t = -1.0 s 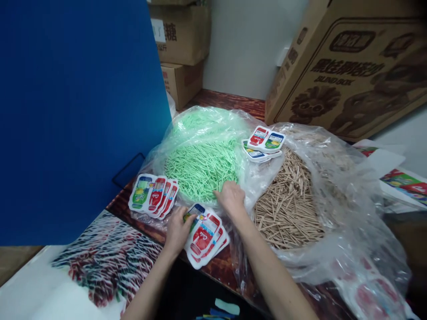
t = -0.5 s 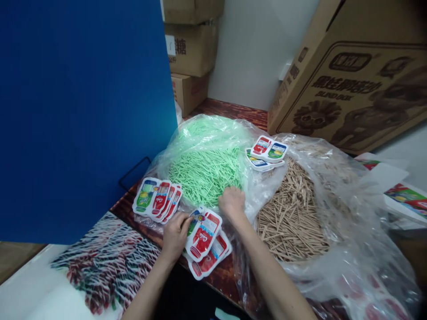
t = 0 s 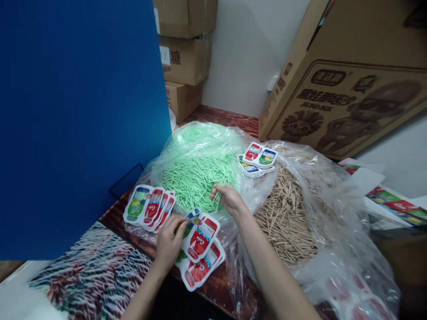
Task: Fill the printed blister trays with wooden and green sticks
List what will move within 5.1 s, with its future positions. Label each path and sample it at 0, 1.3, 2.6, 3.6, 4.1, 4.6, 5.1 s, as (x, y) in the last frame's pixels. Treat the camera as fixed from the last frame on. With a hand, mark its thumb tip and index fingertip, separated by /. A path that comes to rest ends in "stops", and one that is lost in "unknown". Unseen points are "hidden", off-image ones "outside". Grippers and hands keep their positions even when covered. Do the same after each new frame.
printed soda-can pouch: (199, 235) (185, 224) (196, 233) (201, 236) (216, 257) (222, 261) (228, 261)
bunch of green sticks: (216, 193) (229, 233) (229, 243) (232, 215) (235, 222) (237, 226) (246, 215)
left hand: (187, 222)/(189, 224) (187, 216)/(191, 220) (201, 227)/(201, 229) (200, 225)/(197, 228) (207, 234)/(206, 237) (214, 238)/(213, 244) (218, 238)/(219, 242)
right hand: (213, 185)/(214, 188) (225, 234)/(222, 235) (224, 244)/(220, 243) (224, 213)/(221, 213) (228, 220)/(224, 220) (229, 224)/(224, 224) (243, 210)/(239, 210)

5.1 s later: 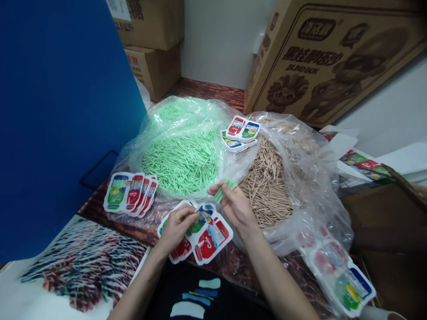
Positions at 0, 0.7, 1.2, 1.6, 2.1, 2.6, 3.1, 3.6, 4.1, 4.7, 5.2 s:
printed soda-can pouch: (209, 234) (210, 221) (204, 213) (208, 215) (219, 213) (219, 220) (214, 216) (217, 219) (215, 217) (243, 206) (243, 218)
bunch of green sticks: (224, 190) (212, 184) (209, 155) (207, 183) hidden hidden hidden hidden hidden hidden hidden
bunch of wooden sticks: hidden hidden hidden hidden hidden hidden hidden hidden (272, 201) (256, 213) (250, 240)
left hand: (199, 215)/(200, 218) (200, 204)/(200, 205) (194, 199)/(195, 201) (197, 199)/(198, 200) (208, 204)/(209, 199) (221, 219)/(218, 222) (220, 216)/(216, 218) (223, 218)/(218, 219) (221, 218)/(217, 217) (249, 202)/(247, 196) (249, 213)/(246, 212)
right hand: (221, 186)/(218, 186) (207, 179)/(205, 180) (202, 151)/(202, 155) (206, 171)/(204, 175) (225, 204)/(215, 194) (228, 218)/(231, 228) (273, 210)/(267, 211) (274, 212)/(272, 212) (267, 195)/(268, 202) (258, 213)/(252, 212) (235, 234)/(233, 237)

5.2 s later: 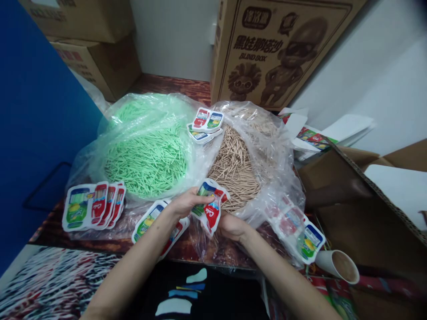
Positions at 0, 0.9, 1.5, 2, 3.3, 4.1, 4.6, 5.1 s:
printed soda-can pouch: (209, 204) (173, 206) (189, 215) (189, 212) (188, 203) (180, 208) (123, 211) hidden
bunch of wooden sticks: (220, 223) (211, 221) (207, 200) (206, 193) (197, 190) hidden hidden hidden
stack of printed pouches: (94, 206) (94, 206) (94, 206) (94, 206) (94, 206) (94, 206) (94, 206) (109, 206)
left hand: (213, 198)/(212, 198) (177, 203)/(176, 200) (192, 212)/(194, 212) (195, 209)/(197, 208) (189, 200)/(190, 198) (178, 202)/(180, 204) (119, 205)/(119, 204) unknown
right hand: (204, 221)/(205, 224) (206, 221)/(198, 223) (203, 200)/(195, 202) (202, 195)/(196, 197) (200, 194)/(196, 184) (199, 203)/(192, 199) (170, 207)/(164, 206) (114, 214)/(117, 209)

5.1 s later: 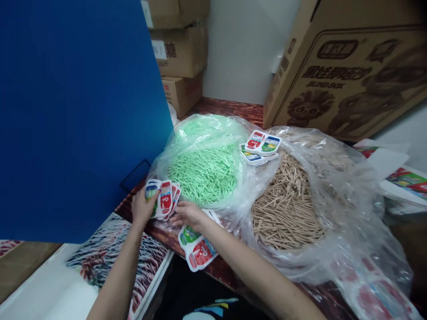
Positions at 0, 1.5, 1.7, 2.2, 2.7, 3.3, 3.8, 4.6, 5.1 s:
printed soda-can pouch: (197, 244) (197, 244) (197, 244) (205, 239) (205, 239) (204, 243) (204, 243) (209, 235) (208, 235)
bunch of green sticks: hidden hidden hidden hidden hidden (225, 175) (230, 225) (235, 229) (237, 229)
right hand: (172, 209)/(173, 205) (232, 190)/(227, 190) (226, 176)/(221, 178) (217, 154)/(220, 155) unknown

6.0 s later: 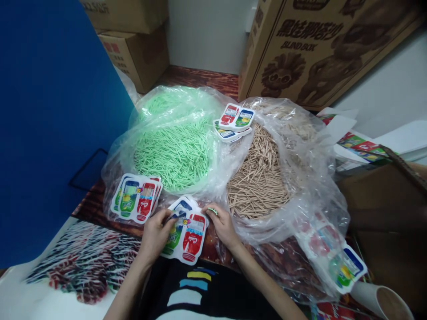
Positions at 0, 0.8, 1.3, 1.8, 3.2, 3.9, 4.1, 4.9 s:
printed soda-can pouch: (184, 236) (193, 227) (205, 232) (209, 210) (213, 215) (200, 205) (199, 204) (202, 210)
bunch of green sticks: (213, 211) (227, 200) (211, 191) hidden hidden hidden hidden hidden
bunch of wooden sticks: hidden hidden hidden hidden hidden hidden (263, 190) (273, 190)
left hand: (175, 217)/(174, 220) (182, 205)/(187, 205) (196, 206)/(199, 206) (197, 199)/(197, 197) (214, 215)/(213, 212) (205, 207)/(204, 201) (204, 206)/(202, 199) (208, 211)/(206, 205)
right hand: (207, 210)/(202, 214) (219, 196)/(215, 198) (208, 183)/(207, 185) (212, 204)/(204, 192) (233, 213)/(229, 212) (261, 199)/(257, 200) (262, 194)/(260, 197) (267, 189)/(268, 189)

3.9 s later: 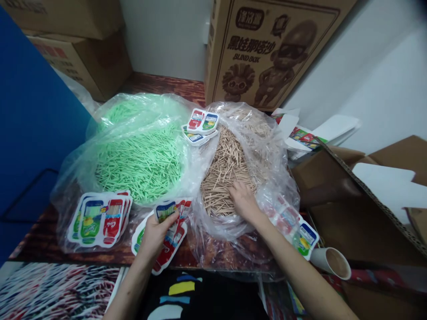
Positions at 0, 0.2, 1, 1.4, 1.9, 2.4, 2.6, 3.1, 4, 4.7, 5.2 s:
printed soda-can pouch: (173, 212) (172, 212) (175, 217) (173, 217) (171, 215) (168, 218) (167, 220) (166, 222) (182, 211) (194, 219) (190, 220)
bunch of wooden sticks: hidden (234, 186) (240, 185) (237, 180) (213, 217) (203, 233) (202, 235) (207, 234) (216, 203) (213, 189) (204, 194)
left hand: (179, 213)/(177, 207) (177, 212)/(176, 206) (181, 216)/(180, 211) (180, 216)/(179, 209) (178, 216)/(177, 210) (174, 220)/(173, 214) (174, 221)/(173, 216) (173, 223)/(172, 218) (188, 212)/(187, 205) (196, 215)/(196, 212) (193, 214)/(192, 211)
right hand: (233, 195)/(230, 196) (233, 190)/(231, 193) (234, 185)/(236, 184) (234, 178)/(234, 180) (211, 206)/(211, 207) (200, 231)/(196, 233) (199, 234)/(195, 236) (201, 232)/(194, 233) (213, 201)/(207, 202) (217, 180)/(215, 181) (208, 181)/(207, 183)

